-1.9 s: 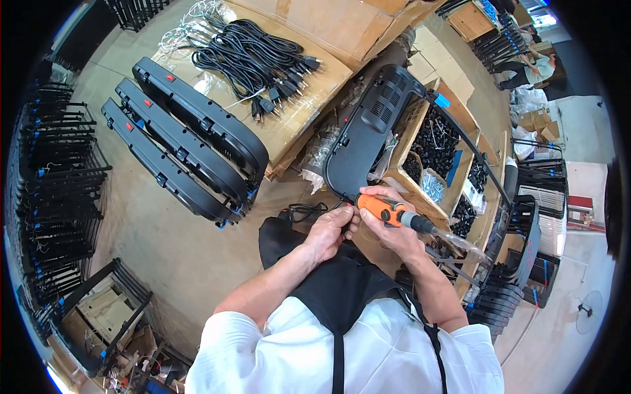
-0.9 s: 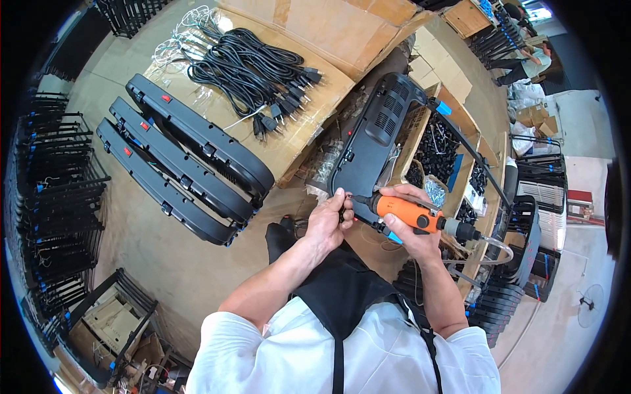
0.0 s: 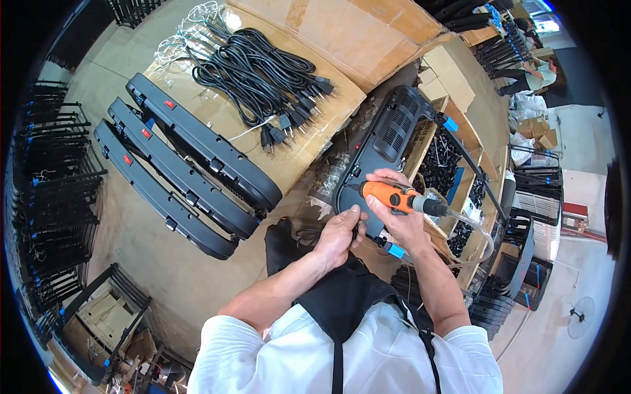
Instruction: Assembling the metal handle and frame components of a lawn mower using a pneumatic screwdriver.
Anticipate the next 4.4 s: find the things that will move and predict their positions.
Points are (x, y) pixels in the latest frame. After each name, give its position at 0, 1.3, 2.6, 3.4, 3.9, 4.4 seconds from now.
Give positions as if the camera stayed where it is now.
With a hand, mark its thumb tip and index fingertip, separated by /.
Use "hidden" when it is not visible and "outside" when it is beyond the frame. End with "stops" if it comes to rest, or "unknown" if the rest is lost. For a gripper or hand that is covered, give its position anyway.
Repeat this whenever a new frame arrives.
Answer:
orange pneumatic screwdriver: (393, 196) (450, 192) (481, 118) (466, 109) (478, 112) (470, 102)
handful of small black screws: (355, 230) (363, 208) (430, 155) (425, 145) (423, 132) (426, 124)
left hand: (355, 206)/(366, 220) (364, 184)/(372, 193) (429, 141)/(433, 145) (423, 127)/(429, 133) (418, 115)/(425, 118) (422, 110)/(430, 113)
right hand: (370, 199)/(379, 174) (430, 198)/(435, 169) (468, 114)/(472, 105) (453, 109)/(455, 102) (466, 111)/(467, 98) (457, 100)/(459, 87)

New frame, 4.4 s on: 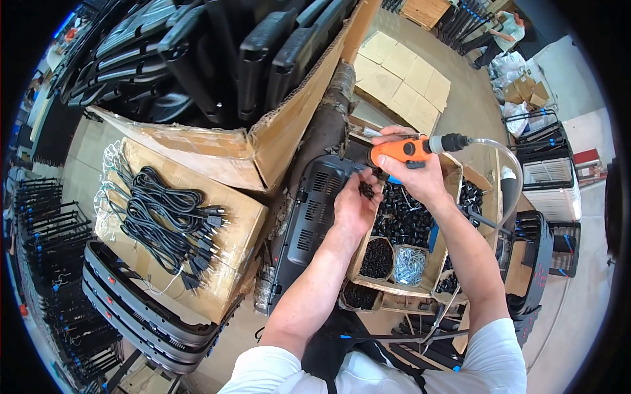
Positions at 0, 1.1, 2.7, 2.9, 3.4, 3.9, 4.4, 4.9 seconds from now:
orange pneumatic screwdriver: (404, 152) (376, 139) (350, 155) (342, 158) (333, 163) (333, 156) (333, 151) (334, 147)
handful of small black screws: (366, 189) (353, 226) (340, 226) (336, 232) (336, 240) (335, 261) (332, 273) (319, 285)
left hand: (356, 172)/(368, 172) (345, 202)/(355, 209) (325, 207)/(341, 207) (323, 214)/(338, 214) (327, 221)/(340, 222) (330, 246)/(341, 245) (326, 258)/(338, 257) (312, 270)/(325, 269)
right hand: (381, 161)/(383, 135) (354, 156)/(355, 138) (323, 171)/(326, 144) (317, 174)/(320, 148) (313, 181)/(311, 160) (311, 177)/(311, 159) (310, 172)/(312, 158) (311, 171)/(315, 146)

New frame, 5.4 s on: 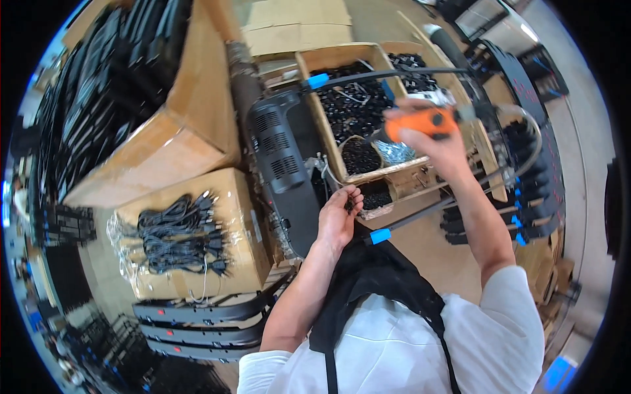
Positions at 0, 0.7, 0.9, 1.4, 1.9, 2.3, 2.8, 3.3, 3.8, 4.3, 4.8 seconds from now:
orange pneumatic screwdriver: (424, 123) (444, 216) (416, 197) (407, 187) stops
black metal frame with vented plastic housing: (282, 167) (282, 167) (282, 167) (284, 182) (282, 170) (240, 246) (201, 390) (235, 360) (220, 358) stops
left hand: (342, 190)/(353, 187) (388, 223)/(370, 232) (394, 220)/(375, 232) (390, 218)/(377, 230) (384, 222)/(380, 217) (363, 291)/(365, 280) (243, 392)/(237, 387) (204, 356)/(198, 355) (202, 337)/(195, 340) (324, 340)/(323, 336) (358, 270)/(354, 266)
right hand: (403, 134)/(402, 104) (441, 209)/(441, 207) (419, 192)/(415, 194) (412, 133)/(406, 130) (344, 65)/(359, 69) (432, 43)/(426, 41) (384, 376)/(371, 371) (318, 334)/(309, 326) (319, 318)/(317, 309) (438, 283)/(440, 283) (543, 228)/(538, 227)

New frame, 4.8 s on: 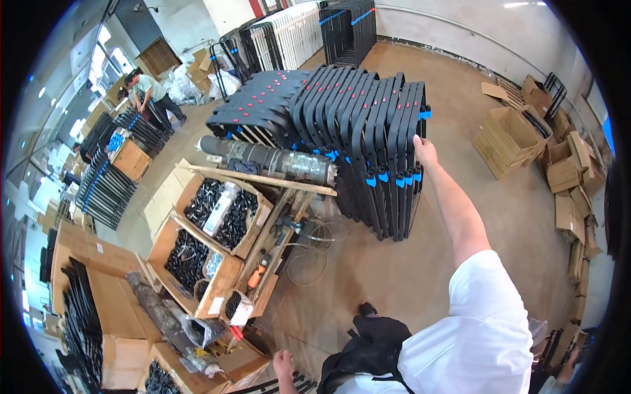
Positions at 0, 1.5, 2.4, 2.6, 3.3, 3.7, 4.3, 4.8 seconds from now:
bare black U-shaped metal frame with blue clips: (416, 148) (333, 222) (230, 257) (235, 270) (255, 252) (240, 245) stops
black pneumatic drill: (290, 225) (290, 225) (290, 225) (290, 225) (301, 222) (326, 211) (306, 142) (305, 144)
left hand: (286, 352)/(287, 350) (281, 301)/(283, 308) (204, 357)/(208, 357) (206, 366)/(207, 369) (188, 313)/(188, 312) (244, 217)/(247, 215) (301, 134)/(311, 135) (301, 140)/(308, 139)
right hand: (414, 136)/(416, 139) (419, 261)/(412, 268) (285, 196)/(288, 200) (289, 219)/(291, 226) (303, 223)/(306, 214) (331, 219)/(332, 212) (312, 154)/(322, 154) (311, 155)/(322, 150)

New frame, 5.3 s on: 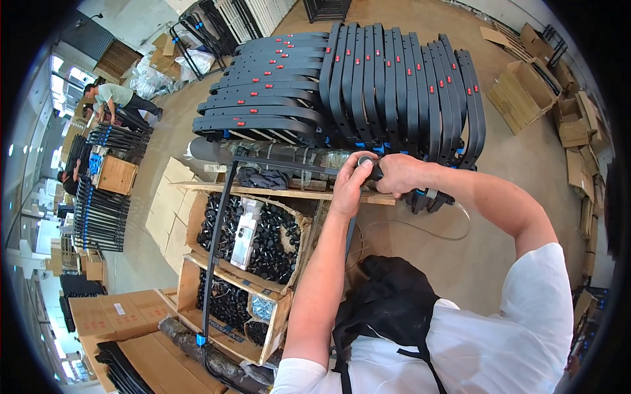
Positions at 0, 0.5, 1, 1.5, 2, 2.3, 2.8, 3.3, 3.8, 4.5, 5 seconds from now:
black pneumatic drill: (375, 170) (380, 161) (259, 139) (219, 141) (220, 140) (221, 143) (219, 140) (200, 225) (190, 257) (195, 256) (213, 269)
left hand: (369, 162)/(374, 156) (373, 153)/(379, 149) (232, 133)/(245, 128) (198, 136)/(206, 132) (200, 138)/(208, 133) (199, 140)/(209, 136) (200, 137)/(208, 134) (175, 228)/(182, 222) (170, 265)/(175, 259) (172, 264)/(179, 257) (185, 287)/(191, 277)
right hand: (383, 188)/(394, 187) (391, 184)/(396, 182) (255, 156)/(273, 155) (216, 150)/(229, 148) (218, 152)/(233, 146) (219, 153)/(228, 152) (220, 153)/(224, 152) (196, 240)/(206, 232) (189, 274)/(201, 266) (199, 270)/(203, 266) (217, 292)/(229, 277)

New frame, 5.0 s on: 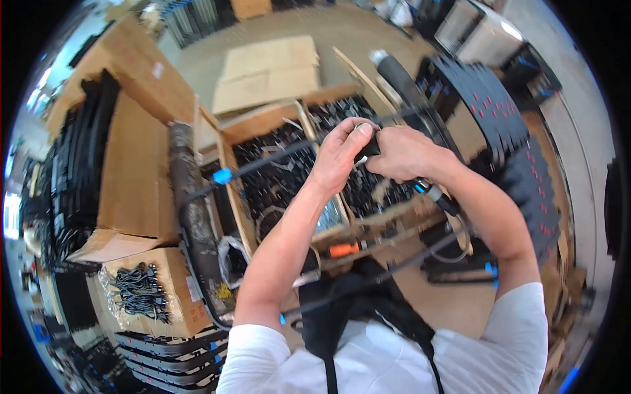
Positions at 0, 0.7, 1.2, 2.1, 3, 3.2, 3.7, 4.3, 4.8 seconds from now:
black pneumatic drill: (372, 145) (405, 279) (399, 285) (414, 281) (250, 239) (245, 229) (245, 228) (242, 222) (241, 221)
left hand: (367, 127)/(375, 129) (405, 274)/(411, 267) (400, 287)/(405, 276) (418, 281)/(419, 272) (247, 223)/(251, 231) (236, 212)/(242, 221) (236, 212)/(241, 220) (234, 208)/(235, 214) (236, 205)/(236, 213)
right hand: (380, 167)/(396, 169) (406, 295)/(419, 292) (401, 300)/(409, 290) (410, 294)/(409, 280) (268, 255)/(255, 230) (257, 243)/(248, 218) (256, 242)/(248, 218) (252, 241)/(244, 207) (252, 237)/(246, 219)

